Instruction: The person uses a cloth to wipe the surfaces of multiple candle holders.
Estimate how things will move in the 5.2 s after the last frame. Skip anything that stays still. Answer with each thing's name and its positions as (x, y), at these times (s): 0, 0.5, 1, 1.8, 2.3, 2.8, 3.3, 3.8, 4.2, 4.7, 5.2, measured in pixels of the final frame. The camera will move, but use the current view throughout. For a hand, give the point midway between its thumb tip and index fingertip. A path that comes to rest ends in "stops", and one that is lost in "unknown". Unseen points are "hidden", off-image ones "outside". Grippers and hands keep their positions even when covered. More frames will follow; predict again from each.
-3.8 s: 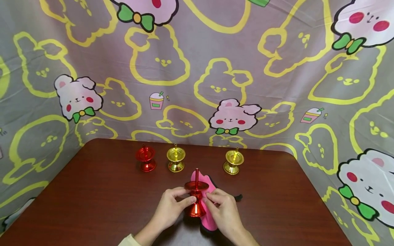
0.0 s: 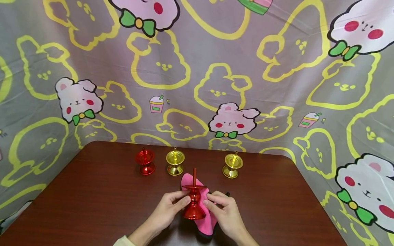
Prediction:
red candle holder: (195, 199) (194, 200) (196, 200) (197, 199) (198, 187) (202, 172) (204, 165) stops
pink cloth with black trim: (205, 207) (205, 207) (205, 208) (208, 214) (215, 214) (222, 218) (223, 222) (224, 222) (238, 223) (260, 226) (261, 227)
left hand: (193, 197) (194, 198) (196, 200) (198, 199) (199, 188) (201, 173) (203, 167) (202, 169) (207, 180) (224, 172) (233, 166)
right hand: (203, 201) (201, 202) (201, 204) (202, 207) (215, 208) (227, 223) (230, 233) (233, 231) (252, 223) (275, 230) (277, 234)

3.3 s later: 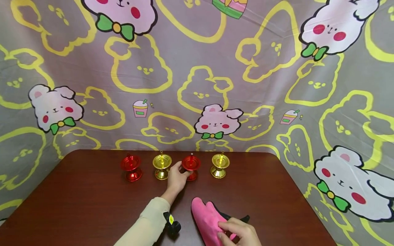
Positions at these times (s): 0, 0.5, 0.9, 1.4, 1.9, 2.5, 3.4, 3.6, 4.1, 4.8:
gold candle holder: (220, 165) (220, 165) (220, 165) (220, 165) (221, 164) (221, 165) (194, 206) (190, 206) (185, 205) (186, 202)
pink cloth with black trim: (211, 221) (211, 221) (225, 221) (246, 222) (247, 223) (249, 222) (222, 212) (210, 216) (203, 217) (200, 216)
left hand: (190, 168) (190, 171) (194, 181) (212, 173) (220, 166) (221, 168) (193, 209) (190, 212) (190, 209) (191, 206)
right hand: (217, 232) (220, 229) (238, 220) (260, 225) (262, 229) (264, 225) (231, 201) (214, 201) (199, 204) (198, 205)

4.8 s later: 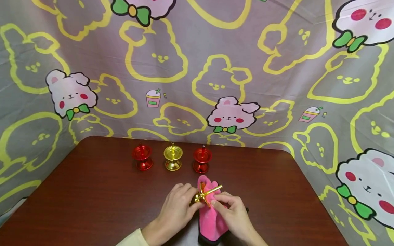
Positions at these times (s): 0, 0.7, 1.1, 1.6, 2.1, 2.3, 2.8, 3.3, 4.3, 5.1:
gold candle holder: (198, 197) (200, 196) (203, 202) (203, 202) (202, 199) (203, 196) (204, 195) (207, 198) (205, 193) (202, 193)
pink cloth with black trim: (211, 213) (209, 212) (214, 205) (214, 206) (212, 208) (210, 208) (216, 206) (217, 205) (210, 208) (212, 205)
left hand: (202, 201) (203, 199) (208, 204) (209, 207) (206, 205) (204, 202) (208, 196) (207, 201) (202, 196) (202, 194)
right hand: (209, 201) (209, 202) (214, 198) (212, 200) (210, 202) (207, 203) (213, 196) (216, 195) (211, 202) (213, 197)

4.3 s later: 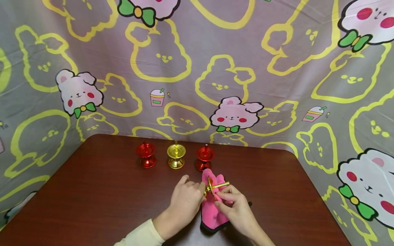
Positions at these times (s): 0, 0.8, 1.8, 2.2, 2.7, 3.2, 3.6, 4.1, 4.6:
gold candle holder: (207, 190) (204, 190) (205, 199) (202, 197) (204, 193) (204, 192) (210, 196) (207, 197) (205, 194)
left hand: (204, 194) (204, 191) (207, 202) (205, 201) (203, 195) (208, 194) (211, 198) (209, 200) (208, 201)

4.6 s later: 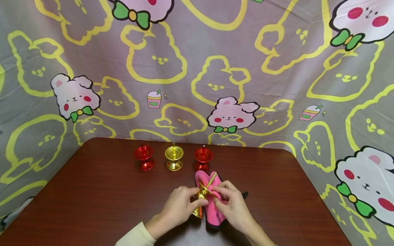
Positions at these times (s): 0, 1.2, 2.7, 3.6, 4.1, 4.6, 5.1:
left hand: (206, 202) (206, 199) (202, 204) (203, 203) (202, 197) (204, 191) (204, 192)
right hand: (212, 195) (213, 194) (209, 198) (208, 199) (217, 189) (221, 187) (210, 193)

